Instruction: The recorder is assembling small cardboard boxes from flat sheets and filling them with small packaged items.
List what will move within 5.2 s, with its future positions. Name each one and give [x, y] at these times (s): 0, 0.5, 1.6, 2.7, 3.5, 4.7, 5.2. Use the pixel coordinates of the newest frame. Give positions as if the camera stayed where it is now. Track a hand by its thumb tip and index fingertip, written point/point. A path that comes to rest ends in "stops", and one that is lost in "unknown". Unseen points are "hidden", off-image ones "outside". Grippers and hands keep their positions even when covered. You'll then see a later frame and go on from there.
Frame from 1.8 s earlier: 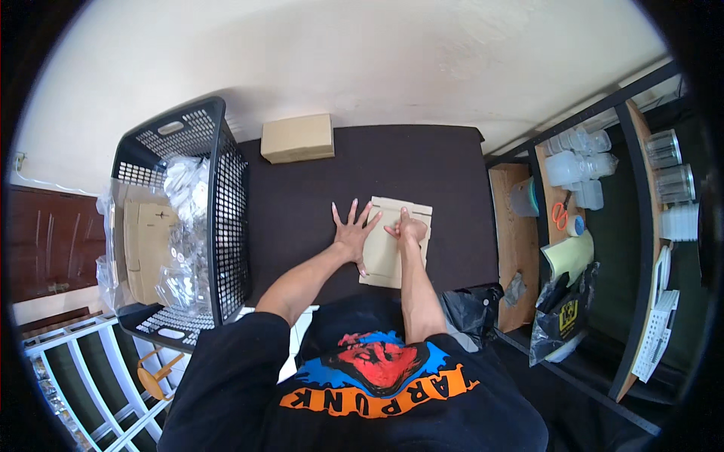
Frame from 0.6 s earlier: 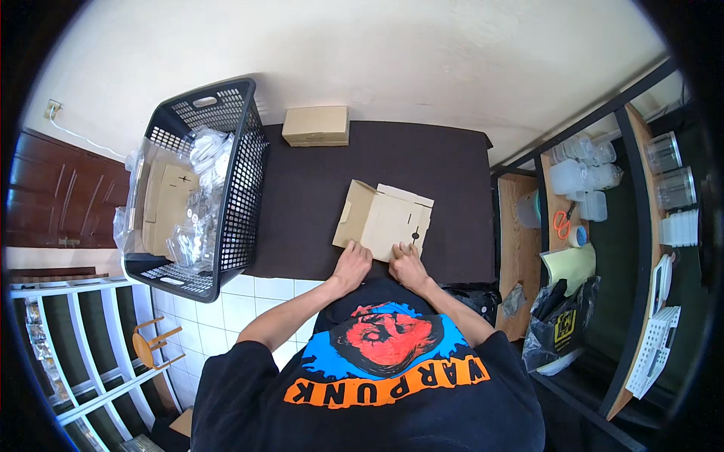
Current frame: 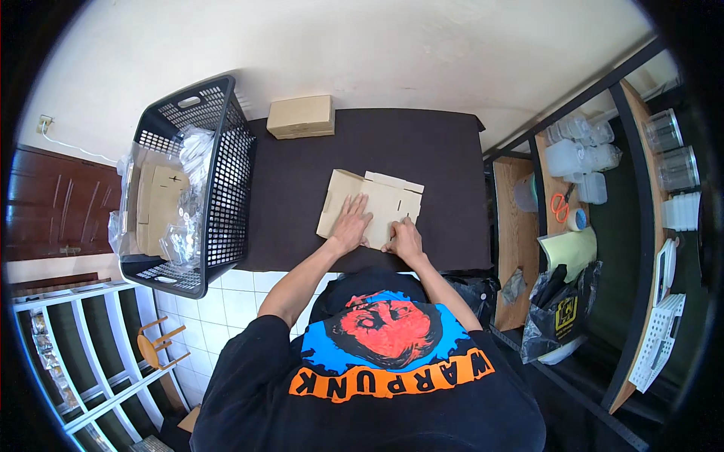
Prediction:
left hand: [365, 243]/[368, 217] [358, 249]/[376, 203] [360, 251]/[348, 243] [361, 261]/[359, 243] [370, 245]/[370, 244] [374, 246]/[375, 220] [380, 243]/[381, 221]
right hand: [384, 249]/[394, 234] [377, 252]/[392, 229] [384, 265]/[392, 257] [399, 254]/[415, 252] [395, 250]/[394, 243] [405, 241]/[416, 226] [403, 194]/[402, 183]

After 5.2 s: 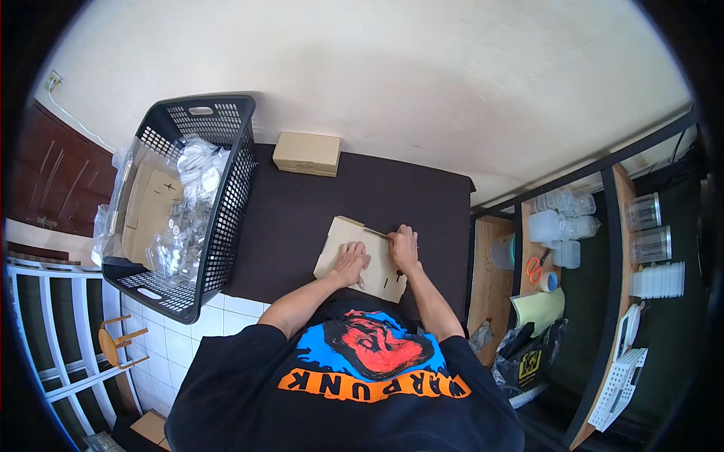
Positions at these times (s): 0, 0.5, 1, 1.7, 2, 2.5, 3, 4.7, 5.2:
left hand: [361, 287]/[365, 266] [357, 287]/[373, 243] [355, 289]/[370, 244] [357, 285]/[372, 239] [356, 285]/[376, 237] unknown
right hand: [389, 244]/[389, 233] [380, 234]/[391, 237] [393, 244]/[409, 247] [402, 243]/[403, 238] [405, 236]/[402, 235] [399, 227]/[398, 220] [387, 235]/[390, 228] [366, 297]/[386, 244] [364, 290]/[394, 242]

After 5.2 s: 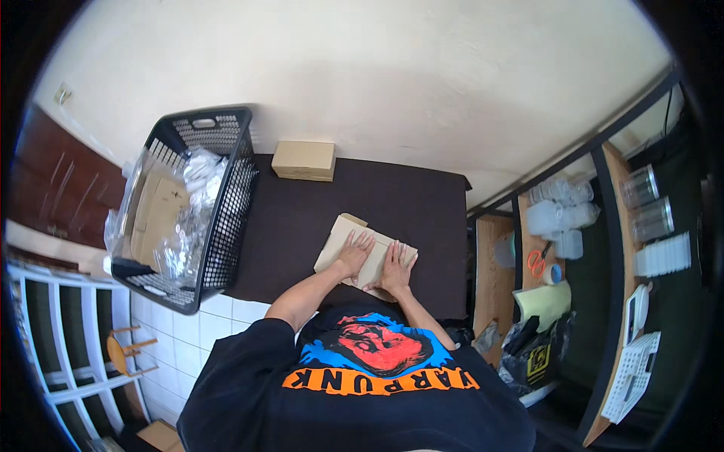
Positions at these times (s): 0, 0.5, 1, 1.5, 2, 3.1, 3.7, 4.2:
brown folding cardboard mailer box: [366, 257] [362, 258] [365, 253] [364, 240] stops
left hand: [352, 283]/[371, 239] [336, 287]/[322, 281] [353, 278]/[352, 283] [321, 280]/[316, 273] [341, 291]/[343, 269] [341, 264]/[343, 263] [342, 272]/[347, 257] [341, 268]/[330, 251]
right hand: [366, 292]/[394, 243] [397, 246]/[409, 229] [403, 239]/[404, 238] [401, 279]/[404, 270] [391, 285]/[390, 274] [387, 272]/[388, 263] [385, 276]/[380, 263] [378, 271]/[383, 272]

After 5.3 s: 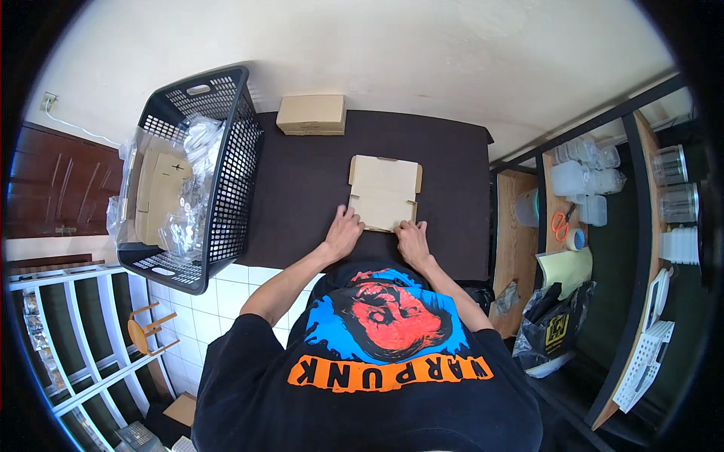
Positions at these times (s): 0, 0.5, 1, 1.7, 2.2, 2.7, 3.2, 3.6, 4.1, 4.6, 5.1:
brown folding cardboard mailer box: [384, 194] [383, 198] [385, 186] [389, 171] [370, 195] [362, 191] stops
clear zip bag of metal rings: hidden hidden hidden hidden hidden hidden hidden hidden [230, 198] [154, 190] [310, 224]
left hand: [357, 230]/[357, 229] [361, 233]/[360, 227] [354, 212]/[358, 209] [356, 206]/[359, 199] [349, 225]/[346, 223] [316, 280]/[315, 279] [251, 303]/[257, 280] [169, 233]/[175, 227] [222, 235]/[224, 208] [158, 195]/[146, 204] [312, 253]/[282, 210]
right hand: [403, 238]/[398, 232] [394, 235]/[389, 231] [378, 234]/[377, 228] [394, 216]/[395, 205] [393, 230]/[401, 217] [403, 242]/[407, 244] [403, 219]/[410, 216] [391, 257]/[397, 252] [349, 243]/[349, 241] [325, 230]/[323, 226] [326, 187]/[311, 183]

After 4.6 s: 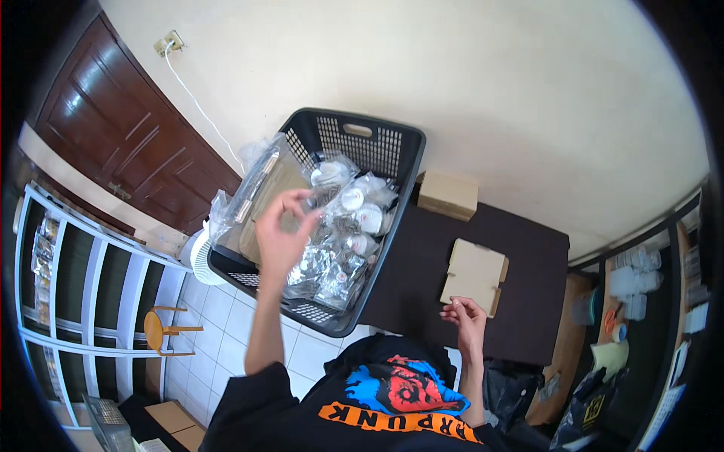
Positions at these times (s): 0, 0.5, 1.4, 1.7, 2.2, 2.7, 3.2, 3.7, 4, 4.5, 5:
clear zip bag of metal rings: [321, 210] [474, 292] [467, 268] [469, 286] [470, 308] [471, 308] [464, 310] [468, 307] [463, 313] [463, 294] [465, 296]
left hand: [322, 217]/[305, 220] [480, 317]/[460, 277] [472, 272]/[467, 270] [474, 278]/[476, 269] [472, 301]/[475, 296] [471, 296]/[473, 300] [461, 291]/[462, 307] [465, 290]/[466, 305] [467, 304]/[466, 306] [460, 286]/[463, 286] [439, 282]/[435, 288]
right hand: [456, 301]/[451, 297] [505, 266]/[489, 259] [491, 303]/[487, 306] [479, 323]/[482, 315] [487, 300]/[484, 299] [486, 301]/[482, 300] [479, 305]/[479, 299] [482, 303]/[480, 293] [483, 301]/[482, 303] [486, 293]/[487, 293] [481, 288]/[480, 285]

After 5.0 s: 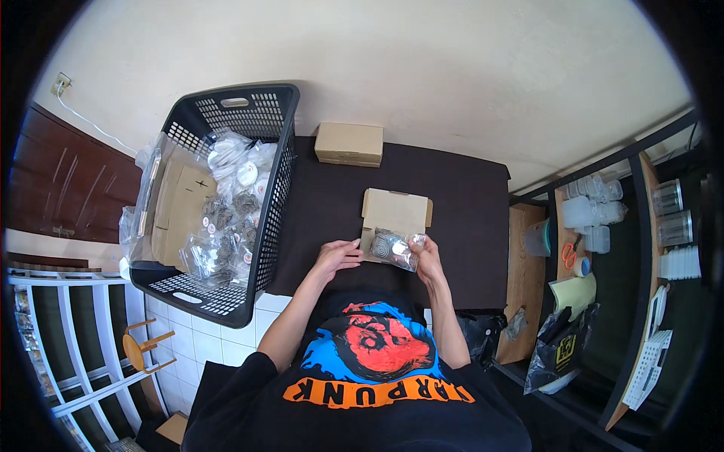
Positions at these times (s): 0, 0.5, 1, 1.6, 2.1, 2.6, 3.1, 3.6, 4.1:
clear zip bag of white discs: [247, 173] [247, 173] [247, 173] [247, 173] [247, 173] [247, 173] [247, 173] [274, 155] [249, 148]
left hand: [358, 241]/[358, 246] [366, 248]/[356, 246] [385, 249]/[359, 232] [383, 250]/[362, 232] [380, 254]/[382, 234] [390, 277]/[388, 251] [248, 167]/[241, 164] [269, 169]/[266, 151] [234, 148]/[236, 142]
right hand: [409, 240]/[408, 236] [395, 237]/[395, 236] [394, 244]/[399, 241] [395, 258]/[400, 252] [395, 246]/[397, 234] [401, 245]/[402, 233] [406, 266]/[406, 261] [412, 291]/[412, 287] [413, 281]/[411, 277]

